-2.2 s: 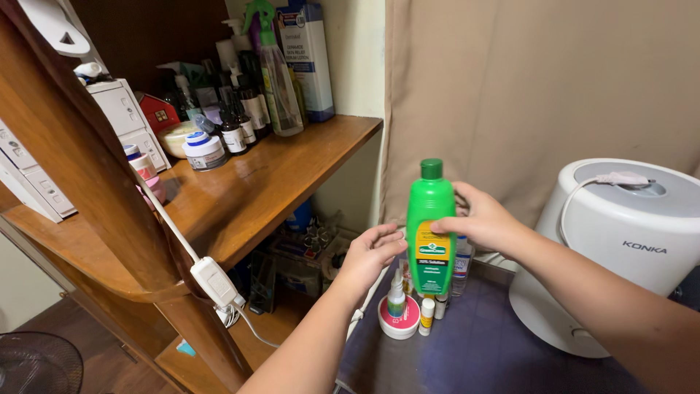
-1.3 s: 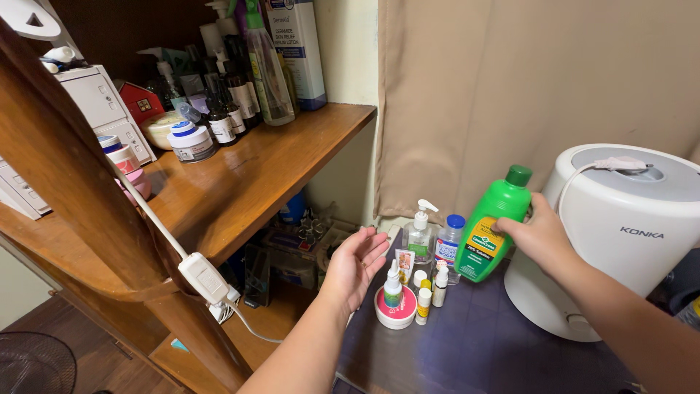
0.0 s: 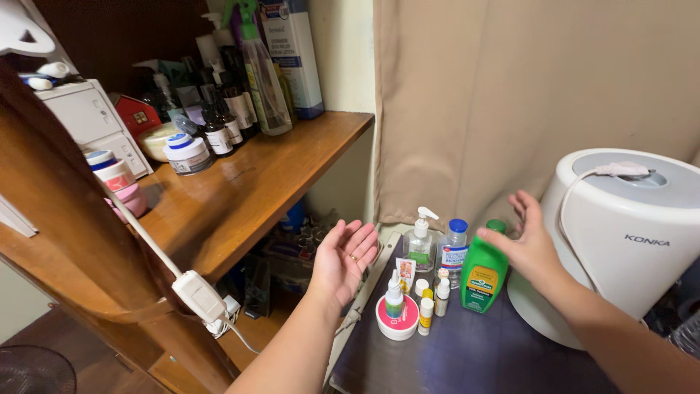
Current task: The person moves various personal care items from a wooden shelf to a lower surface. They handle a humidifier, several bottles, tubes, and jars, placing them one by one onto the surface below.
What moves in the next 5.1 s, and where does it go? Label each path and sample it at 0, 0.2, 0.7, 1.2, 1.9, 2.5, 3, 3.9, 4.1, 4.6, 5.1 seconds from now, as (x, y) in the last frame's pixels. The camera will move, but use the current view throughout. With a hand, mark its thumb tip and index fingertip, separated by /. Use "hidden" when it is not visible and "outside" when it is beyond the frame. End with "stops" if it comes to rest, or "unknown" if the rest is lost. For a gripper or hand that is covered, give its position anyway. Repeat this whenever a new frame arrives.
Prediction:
stack of pink, white and blue jars: (114, 184) (114, 184) (114, 184) (114, 184) (114, 184) (114, 184) (114, 184) (78, 183) (46, 197) outside outside
left hand: (340, 222)/(360, 222) (321, 205)/(347, 203) (244, 161)/(294, 154) (160, 184)/(251, 161) outside outside outside (29, 233)/outside outside outside outside
right hand: (484, 234)/(521, 193) (478, 189)/(493, 157) (483, 103)/(397, 115) (428, 87)/(331, 108) (276, 128)/(155, 155) outside outside outside/(61, 180) outside/(13, 161) outside outside

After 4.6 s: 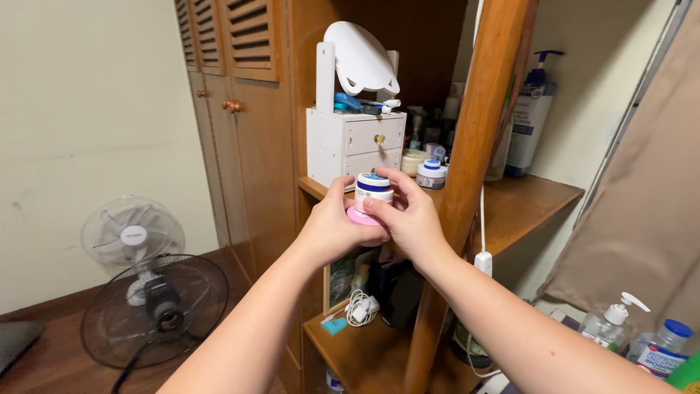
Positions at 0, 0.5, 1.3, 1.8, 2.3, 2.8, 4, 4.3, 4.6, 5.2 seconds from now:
stack of pink, white and blue jars: (372, 198) (439, 235) (603, 330) (606, 372) outside outside outside stops
left hand: (386, 236)/(353, 178) (492, 295)/(417, 212) outside/(628, 330) outside/(609, 354) outside/(569, 378) outside/(565, 379) (602, 361)/(584, 330) (613, 274)/(598, 268) (587, 222)/(585, 223) (538, 167)/(530, 169)
right hand: (368, 202)/(375, 171) (464, 249)/(458, 204) (656, 353)/(656, 304) outside/(653, 361) outside/(602, 383) outside/(593, 375) (654, 357)/(641, 338) outside/(656, 281) outside/(640, 241) (566, 189)/(559, 183)

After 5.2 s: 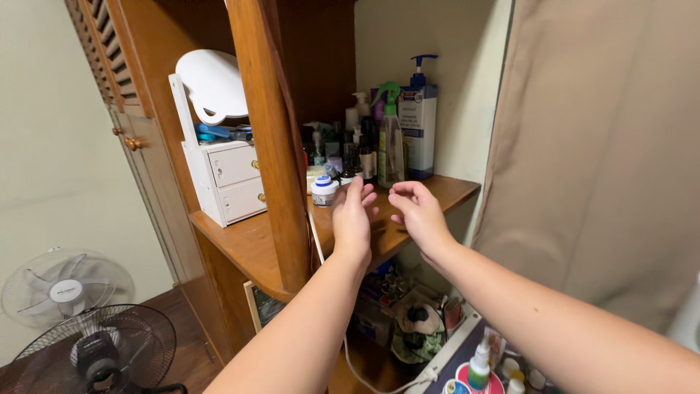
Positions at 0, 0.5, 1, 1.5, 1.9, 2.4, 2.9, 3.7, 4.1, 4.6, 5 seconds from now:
dark dropper bottle with white label: (348, 172) (348, 172) (353, 179) (351, 182) (354, 183) (397, 185) (488, 249) (565, 375) outside outside (563, 391)
left hand: (356, 180)/(361, 180) (348, 191)/(331, 177) (351, 193)/(335, 187) (341, 191)/(336, 190) (348, 191)/(341, 189) (403, 192)/(392, 184) (490, 270)/(477, 251) (518, 346)/(537, 369) (504, 360)/(530, 383) (506, 333)/(538, 356) (468, 249)/(507, 262)
right hand: (394, 195)/(393, 189) (376, 194)/(381, 183) (354, 189)/(364, 174) (349, 189)/(359, 182) (351, 186)/(357, 179) (401, 185)/(403, 184) (491, 232)/(480, 236) (567, 372)/(562, 362) outside/(548, 381) (560, 377)/(566, 363) (590, 265)/(543, 274)

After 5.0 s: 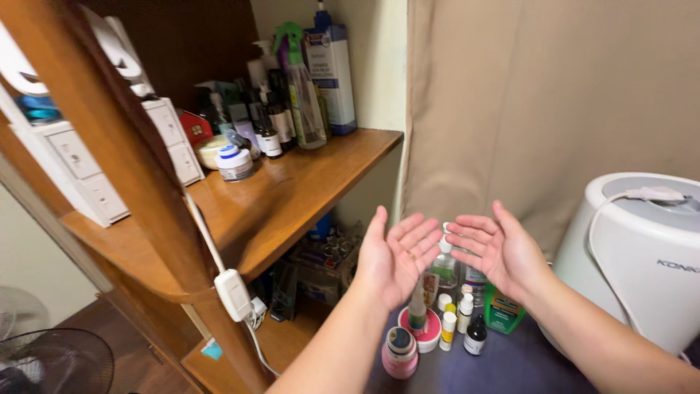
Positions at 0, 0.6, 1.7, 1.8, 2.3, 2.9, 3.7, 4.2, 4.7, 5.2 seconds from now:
amber spray bottle with clear cap: (243, 143) (243, 143) (243, 143) (243, 143) (257, 141) (277, 138) (368, 161) (428, 242) (470, 290) (468, 331)
left hand: (380, 209)/(422, 214) (287, 153)/(336, 152) (213, 160)/(248, 150) (215, 161)/(248, 152) (218, 164)/(251, 153) (268, 147)/(259, 146) (377, 178)/(363, 161) (436, 263)/(420, 240) (469, 316)/(458, 295) (454, 350)/(454, 332)
right hand: (499, 203)/(458, 220) (423, 120)/(377, 142) (269, 133)/(262, 116) (267, 136)/(254, 116) (260, 148)/(246, 124) (272, 121)/(275, 112) (370, 170)/(370, 165) (426, 252)/(425, 243) (466, 303)/(466, 285) (463, 349)/(468, 332)

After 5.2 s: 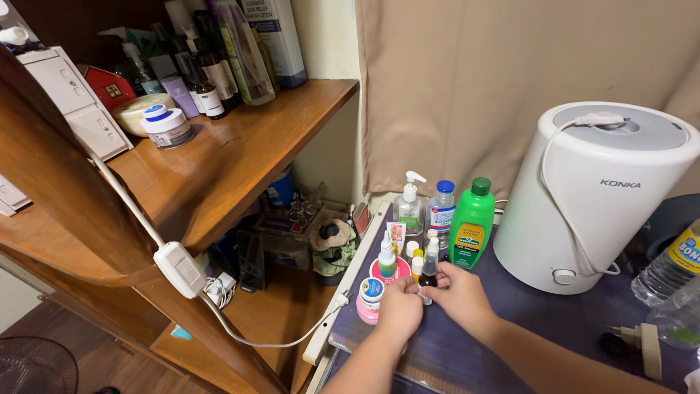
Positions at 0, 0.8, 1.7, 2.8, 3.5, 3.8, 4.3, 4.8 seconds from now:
white jar with small blue jar on top: (166, 126) (166, 126) (166, 126) (166, 126) (167, 125) (164, 120) (169, 121) (237, 97)
left hand: (416, 293)/(415, 277) (400, 272)/(413, 283) (303, 167)/(353, 169) (123, 114)/(173, 108) (189, 112)/(120, 122) (194, 110)/(127, 110) (192, 114)/(132, 113) (248, 91)/(192, 77)
right hand: (424, 292)/(428, 275) (426, 295)/(432, 272) (388, 158)/(380, 159) (269, 45)/(234, 74) (262, 57)/(234, 89) (272, 63)/(239, 91) (275, 78)/(242, 101) (295, 81)/(245, 102)

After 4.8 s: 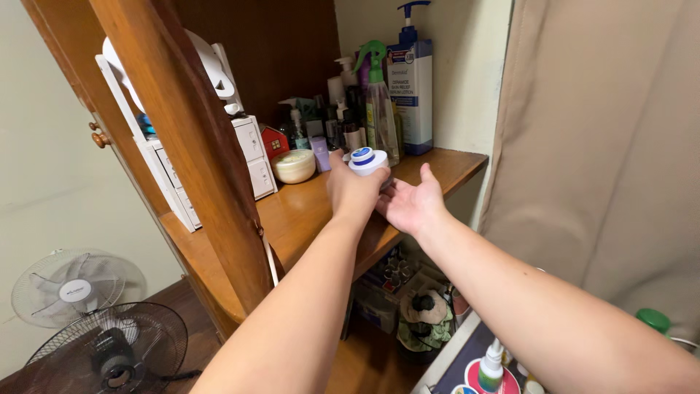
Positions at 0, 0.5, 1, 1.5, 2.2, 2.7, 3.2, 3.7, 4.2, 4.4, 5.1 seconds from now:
white jar with small blue jar on top: (367, 164) (467, 217) (577, 335) outside outside outside outside outside outside hidden hidden
left hand: (384, 170)/(339, 151) (491, 239)/(433, 193) (575, 330)/(552, 304) (569, 383)/outside outside outside (578, 393)/outside (483, 294)/(547, 302) (393, 225)/(466, 226) (363, 190)/(428, 189) (352, 179)/(338, 170)
right hand: (427, 162)/(375, 173) (540, 227)/(471, 225) (666, 348)/(570, 325) outside outside outside outside (683, 305)/(583, 292) (591, 214)/(503, 215) (531, 172)/(462, 180) (365, 164)/(362, 162)

